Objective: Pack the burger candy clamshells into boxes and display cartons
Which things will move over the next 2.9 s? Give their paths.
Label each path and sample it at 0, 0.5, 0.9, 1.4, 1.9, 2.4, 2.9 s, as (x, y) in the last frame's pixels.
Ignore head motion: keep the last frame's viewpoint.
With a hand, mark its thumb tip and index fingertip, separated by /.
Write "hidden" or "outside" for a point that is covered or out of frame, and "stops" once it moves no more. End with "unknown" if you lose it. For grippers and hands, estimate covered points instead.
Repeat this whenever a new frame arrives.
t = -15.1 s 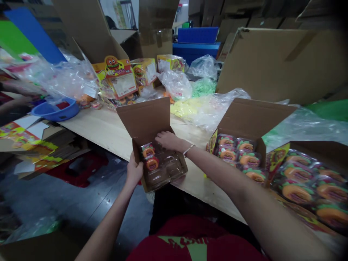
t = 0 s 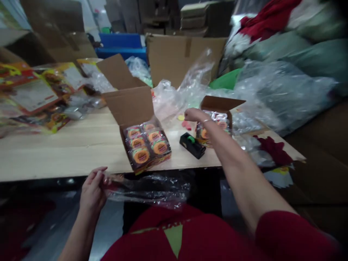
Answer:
black tape dispenser with green roll: (192, 145) (192, 145) (192, 145) (192, 145) (200, 154) (199, 151) (193, 149)
clear plastic bag: (148, 190) (142, 192) (150, 189) (177, 180) (171, 176) (163, 171) (155, 166)
crumpled clear plastic bag: (196, 83) (195, 109) (192, 115) (186, 122) stops
left hand: (106, 171)/(105, 170) (93, 172)/(96, 176) (112, 166)/(112, 171) (164, 172)/(163, 164) (182, 153)/(181, 140) (179, 158)/(182, 150) (142, 127)/(145, 121)
right hand: (182, 121)/(184, 122) (177, 130)/(180, 129) unknown

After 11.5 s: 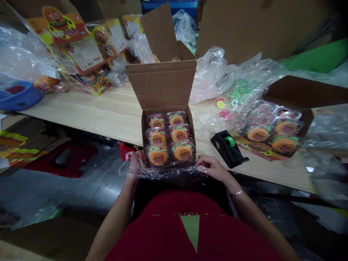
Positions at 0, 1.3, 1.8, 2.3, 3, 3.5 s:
clear plastic bag: (166, 173) (163, 171) (170, 183) (166, 179) (161, 174) (162, 160)
right hand: (198, 168)/(198, 169) (193, 155)/(193, 165) (195, 177)/(201, 179) (197, 167)/(196, 168) (194, 169)/(192, 170) (198, 134)/(195, 140)

